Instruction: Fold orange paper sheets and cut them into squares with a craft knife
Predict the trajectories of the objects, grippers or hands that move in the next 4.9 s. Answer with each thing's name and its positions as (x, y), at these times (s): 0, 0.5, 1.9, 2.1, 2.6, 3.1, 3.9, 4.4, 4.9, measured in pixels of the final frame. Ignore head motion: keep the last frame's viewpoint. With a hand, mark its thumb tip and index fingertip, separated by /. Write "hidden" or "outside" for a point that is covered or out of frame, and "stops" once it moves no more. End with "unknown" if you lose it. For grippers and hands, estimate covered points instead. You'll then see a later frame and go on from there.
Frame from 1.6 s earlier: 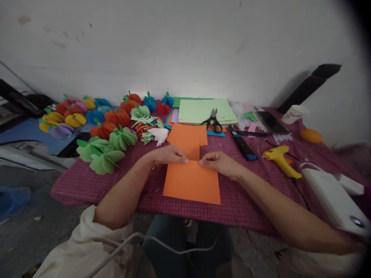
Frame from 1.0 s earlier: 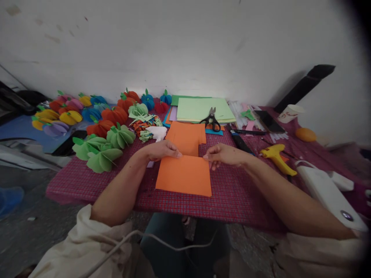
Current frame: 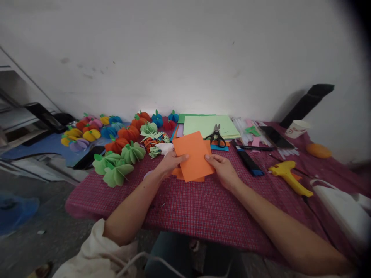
folded orange paper sheet: (194, 156) (196, 169) (200, 166) (195, 157) (193, 153) (193, 154) (194, 176) (196, 179) (200, 180)
left hand: (190, 157)/(191, 155) (197, 164)/(196, 164) (199, 166)/(200, 167) (194, 159)/(195, 159) (191, 157)/(192, 160) (192, 160)/(192, 161) (195, 159)/(196, 157) (198, 163)/(199, 161) (195, 162)/(195, 163)
right hand: (206, 157)/(204, 160) (208, 157)/(206, 161) (212, 155)/(209, 155) (205, 160)/(203, 163) (201, 166)/(204, 170) (201, 168)/(203, 172) (207, 159)/(208, 164) (210, 156)/(212, 165) (206, 165)/(210, 170)

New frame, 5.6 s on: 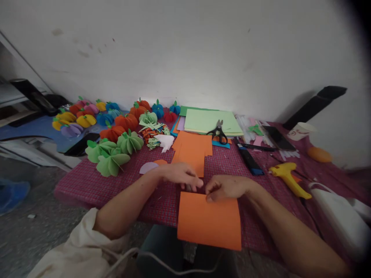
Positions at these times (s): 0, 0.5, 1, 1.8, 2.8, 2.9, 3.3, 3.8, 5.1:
folded orange paper sheet: (209, 219) (197, 215) (195, 200) (206, 199) (192, 196) (194, 199) (193, 221) (193, 201) (198, 202)
left hand: (203, 183)/(200, 189) (201, 193)/(192, 196) (195, 181)/(190, 185) (196, 178)/(184, 182) (189, 173)/(183, 177) (191, 176)/(186, 180) (184, 185)/(179, 190) (169, 158)/(170, 161) (211, 198)/(215, 178)
right hand: (210, 202)/(218, 205) (203, 195)/(217, 194) (217, 173)/(213, 178) (210, 180)/(215, 186) (228, 174)/(226, 179) (219, 175)/(211, 173) (198, 198)/(212, 206) (215, 202)/(216, 214) outside/(212, 224)

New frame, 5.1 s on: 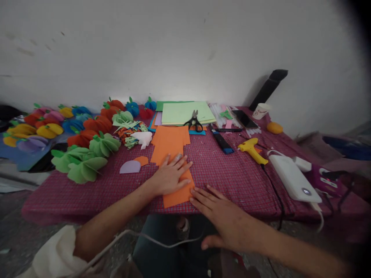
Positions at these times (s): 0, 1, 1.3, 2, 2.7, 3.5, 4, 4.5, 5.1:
folded orange paper sheet: (177, 187) (175, 178) (177, 181) (177, 177) (177, 162) (176, 158) stops
left hand: (189, 181)/(192, 163) (203, 233)/(202, 192) (209, 240)/(211, 210) (189, 221)/(185, 196) (170, 149)/(169, 156) (169, 150)/(165, 158) (166, 147)/(167, 153) unknown
right hand: (206, 252)/(190, 201) (185, 183)/(179, 161) (184, 182)/(180, 161) (174, 158)/(183, 160) (186, 143)/(188, 149) (187, 142)/(194, 150) (188, 138)/(193, 148) (187, 141)/(189, 147) (182, 147)/(188, 155)

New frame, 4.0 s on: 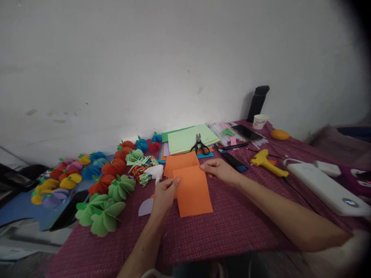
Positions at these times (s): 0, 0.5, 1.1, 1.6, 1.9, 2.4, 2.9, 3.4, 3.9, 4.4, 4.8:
folded orange paper sheet: (192, 191) (193, 192) (191, 190) (183, 192) (191, 202) (194, 203) (195, 204) (194, 208) stops
black and blue craft knife: (234, 161) (234, 161) (234, 161) (234, 161) (234, 161) (234, 161) (232, 160) (257, 233) (257, 235) (260, 232) (253, 231)
right hand: (200, 167)/(207, 175) (200, 169)/(204, 175) (197, 176)/(204, 183) (198, 202)/(205, 204) (204, 206)/(207, 209) (223, 167)/(224, 164) (232, 166)/(229, 157) (278, 245)/(244, 219) (279, 248)/(243, 222) (280, 246)/(246, 220) (272, 245)/(242, 219)

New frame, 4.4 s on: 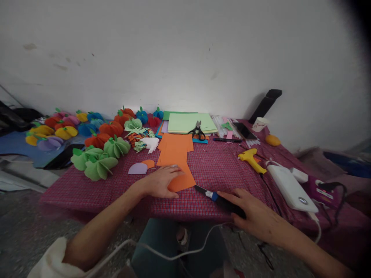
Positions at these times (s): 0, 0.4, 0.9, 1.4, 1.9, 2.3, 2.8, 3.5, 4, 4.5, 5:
black and blue craft knife: (225, 203) (221, 201) (220, 198) (216, 201) (214, 198) (213, 196) (212, 191) (208, 186) (208, 184) (208, 180) (212, 175)
left hand: (177, 199)/(184, 174) (179, 199)/(185, 173) (183, 187)/(188, 176) (190, 179)/(192, 170) (195, 192)/(197, 173) (195, 194)/(197, 171) unknown
right hand: (237, 214)/(218, 194) (232, 212)/(215, 192) (229, 209)/(213, 189) (226, 211)/(210, 192) (220, 210)/(209, 192) (220, 208)/(208, 190) (219, 203)/(208, 187) (214, 198)/(204, 182) (215, 195)/(204, 180) (215, 192)/(204, 177) (212, 187)/(202, 173)

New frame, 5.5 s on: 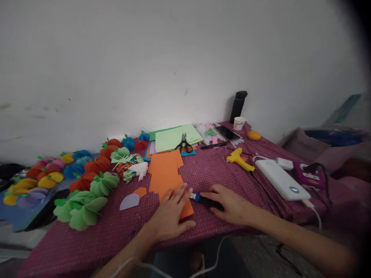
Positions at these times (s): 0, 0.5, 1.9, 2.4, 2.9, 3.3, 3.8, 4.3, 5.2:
black and blue craft knife: (206, 202) (211, 206) (207, 199) (206, 196) (202, 193) (203, 193) (200, 192) (201, 191) (203, 187)
left hand: (195, 225)/(192, 190) (187, 196)/(189, 181) unknown
right hand: (215, 208)/(200, 195) (219, 214)/(204, 199) (214, 206)/(201, 193) (212, 202)/(200, 189) (208, 199)/(197, 187) (209, 199)/(198, 187) (206, 198)/(196, 187) (206, 197)/(196, 186) (208, 193)/(199, 182)

